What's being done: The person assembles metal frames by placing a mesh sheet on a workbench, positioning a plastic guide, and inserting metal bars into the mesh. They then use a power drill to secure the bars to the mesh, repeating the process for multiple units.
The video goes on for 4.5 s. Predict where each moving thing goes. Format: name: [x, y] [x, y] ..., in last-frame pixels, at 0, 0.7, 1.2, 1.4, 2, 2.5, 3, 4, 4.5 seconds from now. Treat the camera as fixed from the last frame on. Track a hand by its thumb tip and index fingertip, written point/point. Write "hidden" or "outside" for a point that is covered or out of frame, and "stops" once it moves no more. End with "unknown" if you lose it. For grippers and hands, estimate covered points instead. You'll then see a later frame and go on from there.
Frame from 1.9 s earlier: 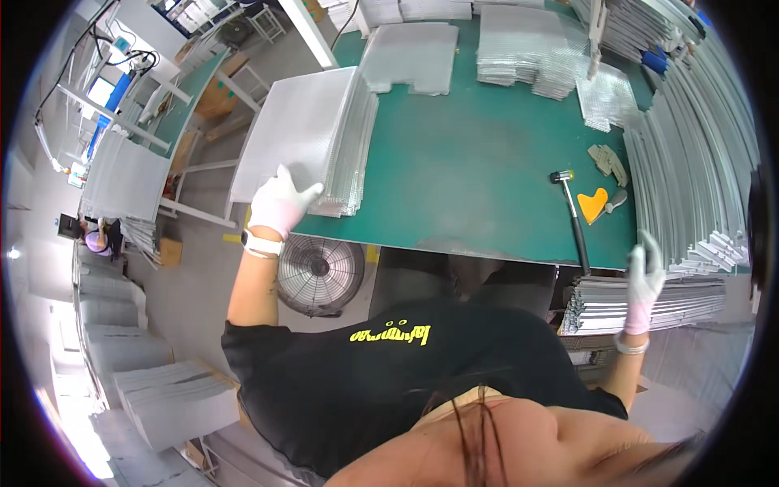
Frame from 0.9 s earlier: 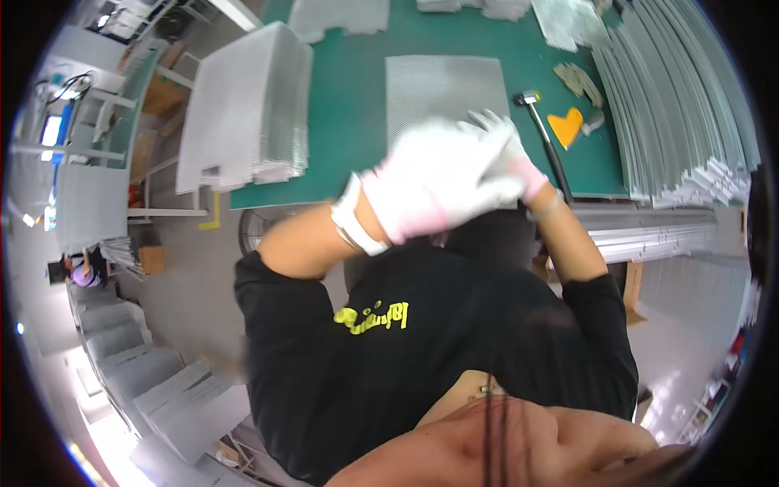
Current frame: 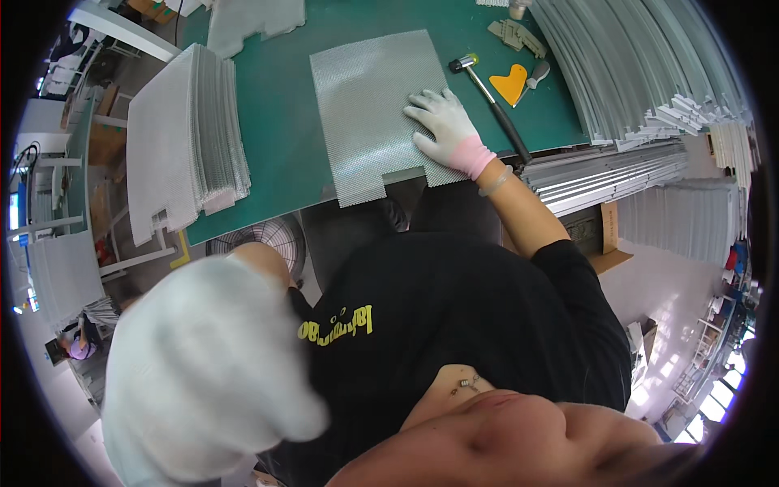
fine notched metal mesh sheet: [380, 114] [340, 105] [343, 108] [343, 108] [343, 108] [343, 108] hidden hidden hidden
notched metal mesh sheet: [256, 18] [256, 18] [248, 7] [247, 5] [268, 1] [324, 85] [350, 105] stops
left hand: outside [326, 170]/[305, 134] [345, 155]/[319, 122] [347, 155]/[322, 121] [259, 116]/[242, 102] [310, 153]/[268, 133] [327, 155]/[291, 133] [329, 160]/[318, 130] [330, 161]/[317, 132]
right hand: [417, 135]/[407, 109] [375, 112]/[365, 94] [287, 13]/outside outside outside [413, 110]/[414, 73] [412, 131]/[416, 94] outside outside

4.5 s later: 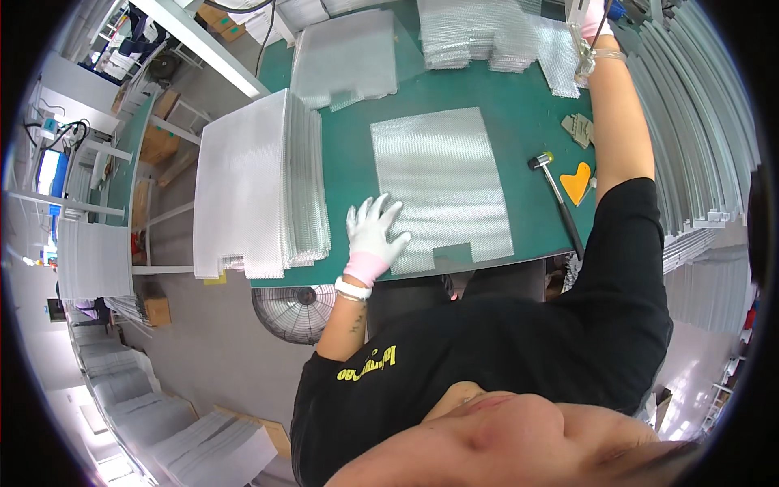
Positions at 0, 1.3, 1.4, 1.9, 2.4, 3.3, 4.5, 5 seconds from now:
notched metal mesh sheet: [560, 51] [437, 187] [438, 187] [436, 189] [436, 189] [436, 189] hidden hidden
notched metal mesh sheet: [346, 57] [346, 57] [346, 57] [346, 57] [346, 60] [338, 53] [435, 188] [435, 186]
left hand: [408, 234]/[399, 204] [407, 235]/[374, 207] [407, 237]/[375, 208] [406, 237]/[386, 204] [411, 242]/[399, 210] [415, 239]/[402, 210] [409, 227]/[372, 197] [404, 230]/[372, 193]
right hand: outside [495, 232]/[501, 204] [495, 233]/[501, 204] [477, 182]/[475, 161] [390, 61]/[403, 39] outside [482, 205]/[493, 169] [488, 205]/[495, 176]

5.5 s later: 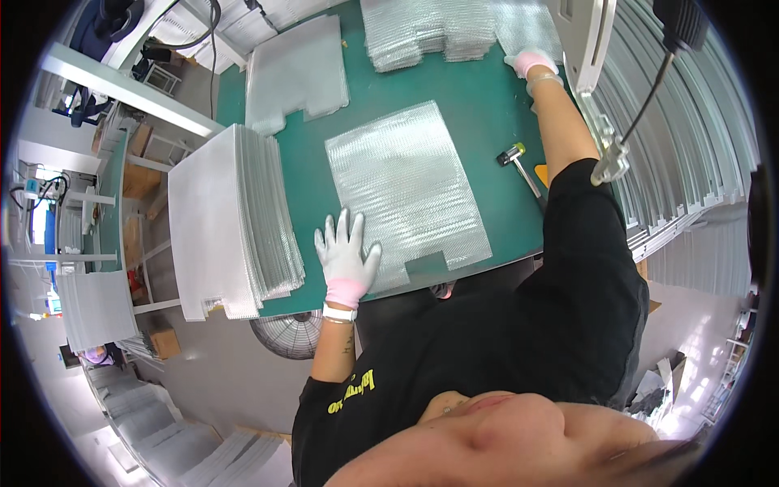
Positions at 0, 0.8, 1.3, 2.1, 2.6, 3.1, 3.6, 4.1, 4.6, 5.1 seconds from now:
coarse notched metal mesh sheet: [529, 27] [518, 28] [539, 46] [391, 174] [401, 194] [399, 192] [404, 204] [407, 205] stops
gray-green plastic latch piece: [566, 112] [566, 112] [566, 112] [566, 112] [566, 112] [566, 112] [560, 105] [443, 302] [440, 284] [438, 285]
left hand: [376, 247]/[358, 215] [376, 245]/[357, 213] [378, 230]/[357, 205] [386, 266]/[377, 240] [386, 254]/[356, 229] [384, 254]/[354, 227] [386, 266]/[373, 235] [402, 286]/[415, 287] [409, 286]/[419, 282] [423, 286]/[432, 282]
right hand: [509, 58]/[522, 50] [542, 4]/outside [607, 94]/[610, 49] [494, 227]/[515, 170] [465, 220]/[477, 179] [465, 221]/[470, 193] [567, 108]/[568, 101] [448, 300]/[438, 297] [444, 284]/[438, 282] [448, 279]/[444, 275]

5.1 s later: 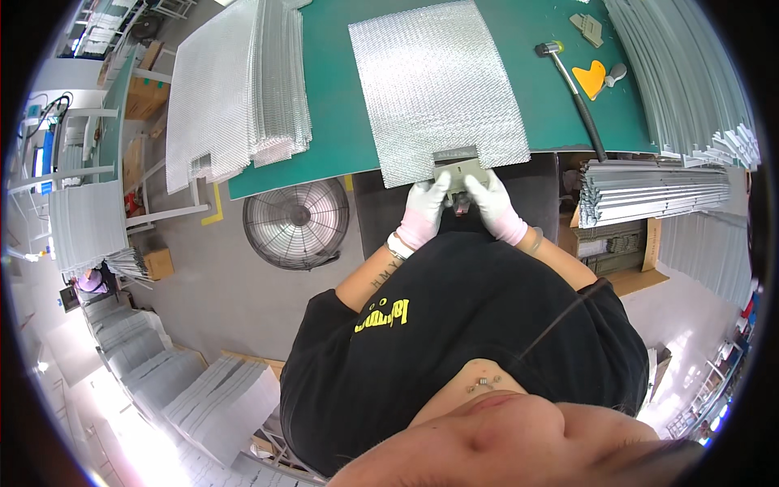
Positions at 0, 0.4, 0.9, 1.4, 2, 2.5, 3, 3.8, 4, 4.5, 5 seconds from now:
coarse notched metal mesh sheet: [436, 93] [436, 93] [436, 93] [455, 107] [458, 110] [460, 112] [461, 52] [454, 56] [454, 56] [454, 56] [447, 58]
gray-green plastic latch piece: [460, 174] [458, 174] [456, 176] [516, 191] [510, 184] [507, 183] [491, 111] [473, 112] [473, 112] [473, 112] [437, 123]
long bendable metal frame bar: hidden hidden hidden hidden hidden hidden [651, 174] [505, 158] [506, 237] [537, 198] [524, 139]
left hand: [444, 173]/[453, 172] [447, 175]/[459, 175] [445, 196]/[452, 195] [502, 158]/[514, 121] unknown
right hand: [472, 170]/[466, 169] [490, 161]/[483, 169] [479, 169]/[468, 177] [525, 176]/[510, 172] [521, 168]/[511, 166] [520, 165]/[508, 164] [570, 176]/[567, 175] [594, 185]/[572, 170] [715, 218]/[707, 200] [550, 62]/[540, 64] [525, 163]/[529, 128]

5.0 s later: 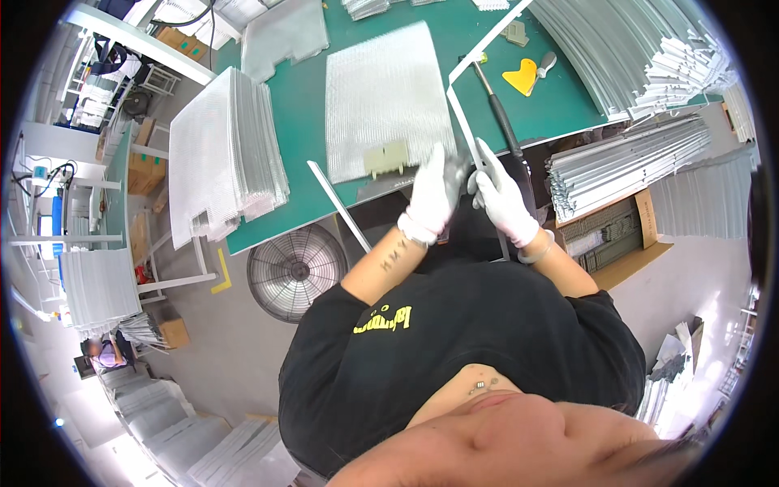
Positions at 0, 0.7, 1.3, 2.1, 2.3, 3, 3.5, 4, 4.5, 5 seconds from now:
coarse notched metal mesh sheet: [386, 100] [386, 84] [400, 94] [406, 88] [409, 94] [388, 83] [242, 32] outside outside outside
gray-green plastic latch piece: [386, 157] [397, 129] [410, 141] [418, 141] [421, 141] [412, 159] [334, 162] [361, 50] [359, 57] [370, 71]
long bendable metal frame bar: [472, 152] [493, 204] [512, 218] [511, 211] [513, 211] [500, 220] [407, 240] [397, 168] [393, 165] [400, 162]
left hand: [441, 147]/[454, 141] [455, 109]/[459, 103] [468, 124]/[478, 120] [346, 152]/[350, 136] [346, 153]/[352, 133] [331, 173]/[326, 154] [230, 205]/[222, 177] [267, 91]/[262, 77] [259, 97]/[253, 82] [295, 108]/[288, 104]
right hand: [477, 172]/[475, 142] [485, 184]/[483, 154] [485, 133]/[481, 109] [479, 123]/[502, 80] [481, 123]/[501, 80] [481, 137]/[476, 115] [450, 73]/[443, 48] [468, 19]/outside [472, 23]/outside [467, 39]/[461, 16]

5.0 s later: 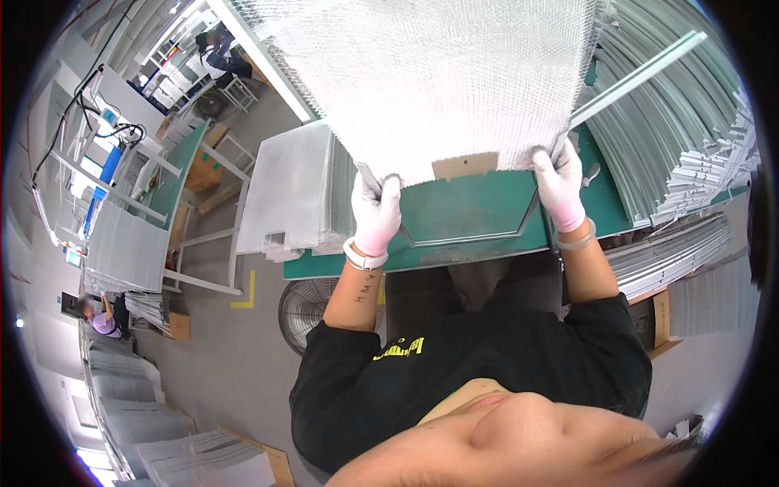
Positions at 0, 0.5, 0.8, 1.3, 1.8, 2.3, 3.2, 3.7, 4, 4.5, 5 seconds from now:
coarse notched metal mesh sheet: [444, 79] [457, 141] [460, 157] [457, 178] [491, 294] [479, 253] [490, 260] [493, 298] [490, 298] [448, 190] [454, 178]
gray-green plastic latch piece: [465, 166] [466, 218] [465, 225] [460, 228] [465, 232] [464, 211] [459, 215] [463, 234] [462, 233] [451, 208] [456, 213]
long bendable metal frame bar: [466, 240] [465, 237] [464, 236] [461, 233] [462, 224] [463, 208] [456, 211] [463, 225] [460, 226] [452, 211] [456, 218]
left hand: [395, 175]/[389, 170] [393, 201]/[387, 172] [398, 195]/[395, 182] [380, 191]/[366, 155] [429, 304]/[462, 280] [396, 284]/[422, 260] [424, 293]/[439, 281] [431, 269]/[445, 250] [418, 258]/[421, 239] [364, 194]/[365, 186] [366, 185]/[366, 177]
right hand: [534, 151]/[533, 130] [539, 169]/[537, 141] [539, 167]/[536, 146] [551, 138]/[543, 125] [578, 307]/[577, 298] [562, 251]/[581, 209] [592, 248]/[585, 236] [599, 305]/[589, 284] [589, 289]/[584, 276] [557, 161]/[544, 151] [540, 136]/[587, 83]

